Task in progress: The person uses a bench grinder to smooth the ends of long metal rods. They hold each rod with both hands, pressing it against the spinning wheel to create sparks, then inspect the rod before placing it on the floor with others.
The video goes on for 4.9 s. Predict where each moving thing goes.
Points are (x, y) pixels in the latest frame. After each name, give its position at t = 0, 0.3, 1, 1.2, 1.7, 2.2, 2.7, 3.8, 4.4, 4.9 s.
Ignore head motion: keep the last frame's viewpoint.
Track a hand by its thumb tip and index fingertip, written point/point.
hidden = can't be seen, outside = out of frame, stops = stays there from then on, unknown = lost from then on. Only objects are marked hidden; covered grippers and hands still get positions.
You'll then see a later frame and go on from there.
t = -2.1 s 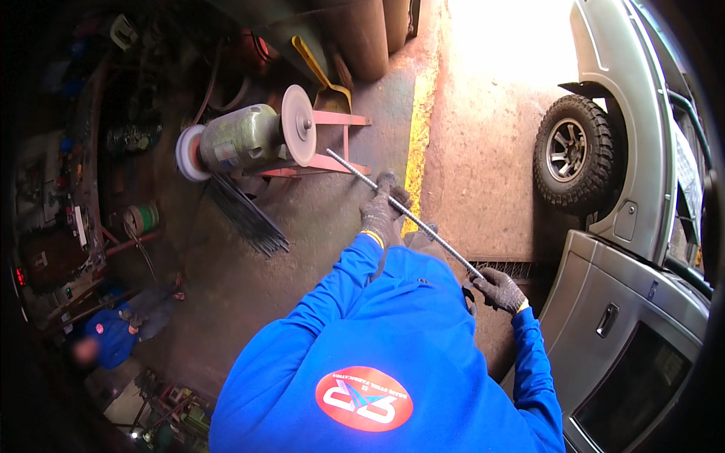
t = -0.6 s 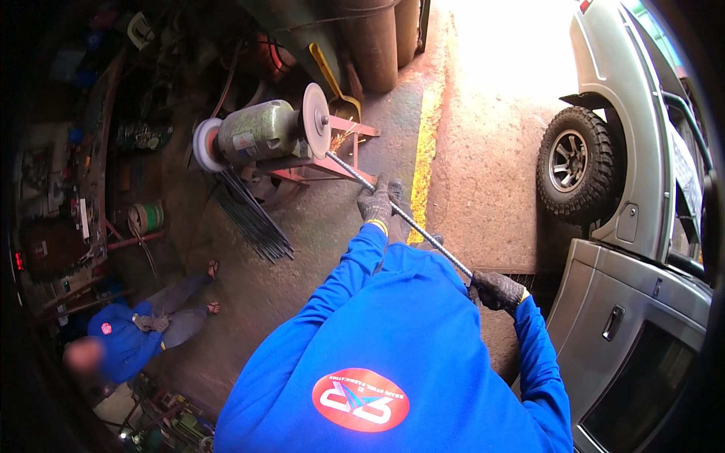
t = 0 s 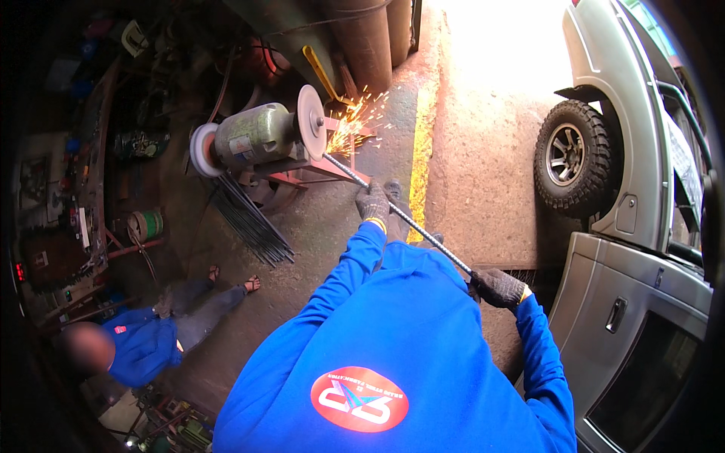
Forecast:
right hand: (475, 284)/(476, 290) (476, 272)/(475, 293) (476, 274)/(476, 287) (477, 275)/(477, 283) (476, 278)/(478, 280) (475, 279)/(481, 278) (484, 277)/(486, 282) (477, 277)/(477, 286) (479, 280)/(487, 274) (483, 273)/(481, 281)

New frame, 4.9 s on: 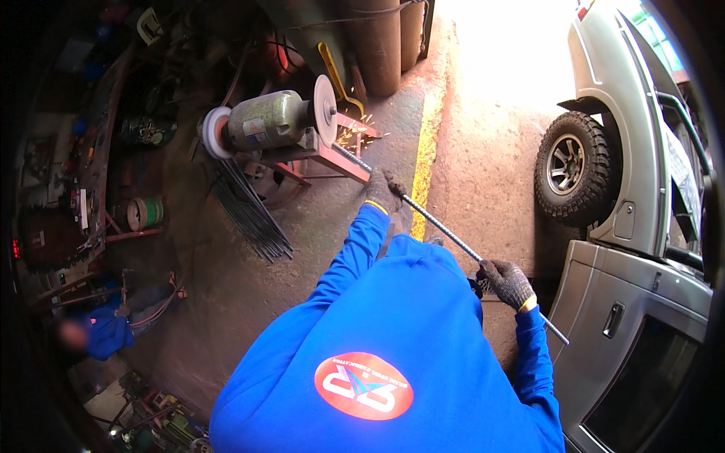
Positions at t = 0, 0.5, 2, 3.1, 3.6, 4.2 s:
long ribbed steel rod: (443, 229) (446, 231) (451, 233) (476, 225) (492, 244) (481, 226)
left hand: (382, 167)/(385, 176) (379, 165)/(383, 176) (378, 163)/(380, 177) (492, 246)/(502, 238) (514, 274)/(514, 262) (503, 239)/(495, 246)
right hand: (485, 264)/(483, 274) (481, 271)/(490, 272) (486, 266)/(490, 271) (494, 296)/(494, 291) stops

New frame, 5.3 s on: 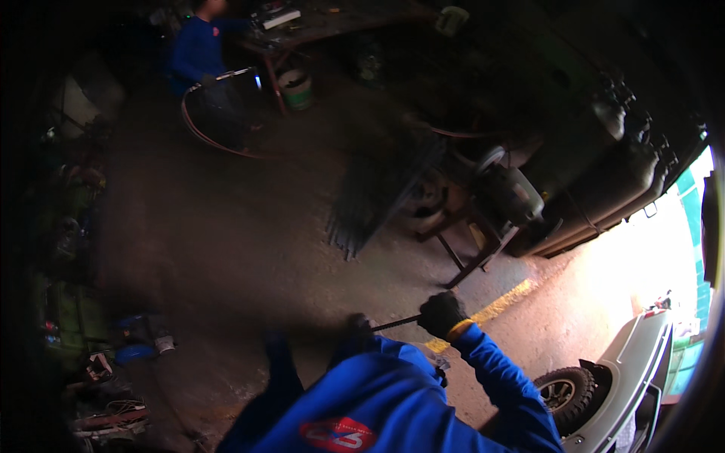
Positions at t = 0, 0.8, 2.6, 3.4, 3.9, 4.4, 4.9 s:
long ribbed steel rod: (406, 322) (358, 227) hidden hidden hidden hidden hidden
left hand: (286, 342)/(283, 342) (313, 358)/(322, 359) (233, 269)/(236, 277) (271, 258)/(274, 267) (280, 253)/(282, 262) (276, 228)/(276, 237) (268, 209)/(271, 216)
right hand: (420, 321)/(428, 316) (376, 220)/(377, 216) (450, 156)/(457, 163) (435, 163)/(448, 157) (434, 162)/(445, 158) (440, 164)/(450, 160) (418, 168)/(427, 168)

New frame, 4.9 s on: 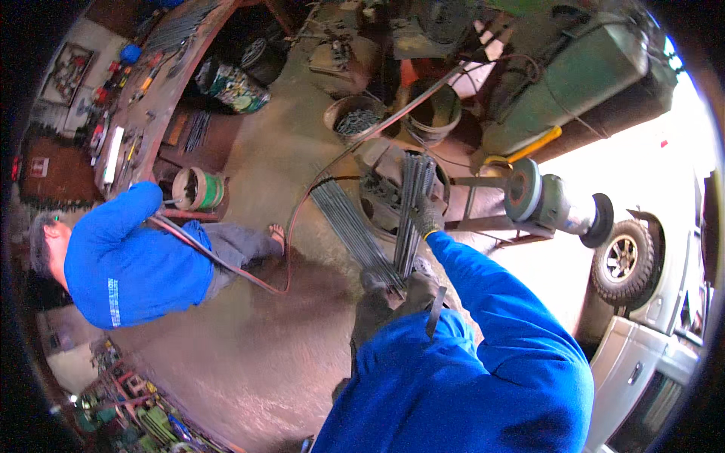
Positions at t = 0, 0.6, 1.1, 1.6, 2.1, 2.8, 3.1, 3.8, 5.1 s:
long ribbed steel rod: (416, 226) (408, 296) (446, 365) (515, 425) (560, 431) (615, 382) (615, 392) (616, 398) (621, 364)
left hand: (330, 374)/(338, 375) (320, 272)/(323, 279) (432, 350)/(442, 338) (527, 425)/(525, 420) (564, 436)/(565, 433) (615, 391)/(608, 393) (614, 400)/(613, 398) (616, 403)/(619, 399) (627, 367)/(620, 363)
right hand: (412, 208)/(419, 196) (405, 299)/(408, 289) (448, 395)/(449, 384) outside/(569, 442) outside (611, 440)/(631, 411) (633, 403)/(645, 401) (650, 396)/(657, 384) (644, 346)/(651, 343)

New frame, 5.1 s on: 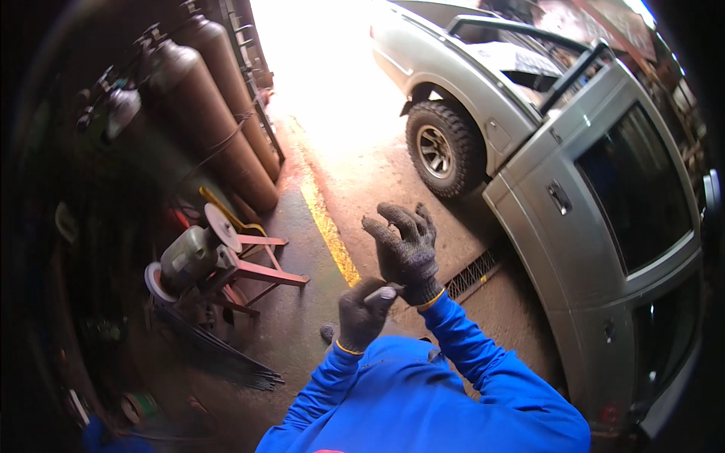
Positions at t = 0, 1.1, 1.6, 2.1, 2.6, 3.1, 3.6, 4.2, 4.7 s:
long ribbed steel rod: (379, 296) (249, 291) (296, 264) (347, 244) (342, 252) (338, 271) (343, 268) (351, 264) (353, 269)
left hand: (393, 287)/(389, 290) (226, 271)/(253, 258) (261, 241)/(268, 230) (300, 237)/(303, 230) (283, 239)/(285, 240) (289, 251)/(290, 255) (289, 241)/(293, 246) (269, 239)/(275, 241) (270, 247)/(276, 246)
right hand: (380, 237)/(371, 224) (326, 293)/(318, 268) (379, 269)/(377, 268) (418, 255)/(418, 263) (394, 272)/(392, 260) (388, 272)/(394, 287) (400, 280)/(404, 293) (397, 273)/(398, 280) (391, 271)/(394, 273)

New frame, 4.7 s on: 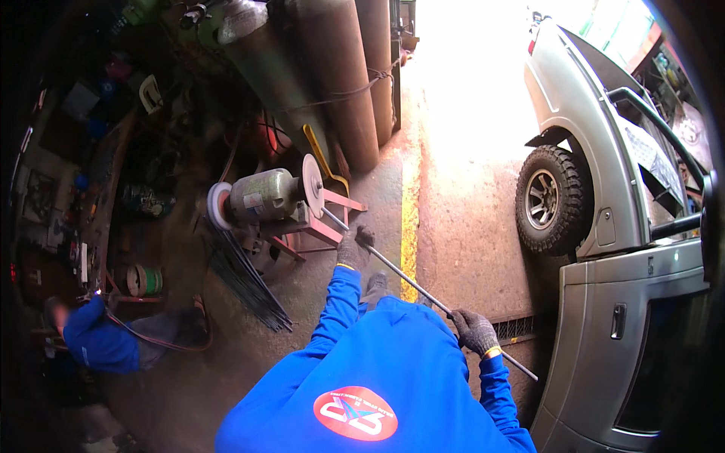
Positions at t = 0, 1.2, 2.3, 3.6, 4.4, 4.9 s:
right hand: (455, 315)/(455, 315) (452, 321)/(456, 317) (457, 320)/(458, 326) (464, 312)/(470, 310) (463, 313)/(470, 308) (461, 319)/(463, 320)

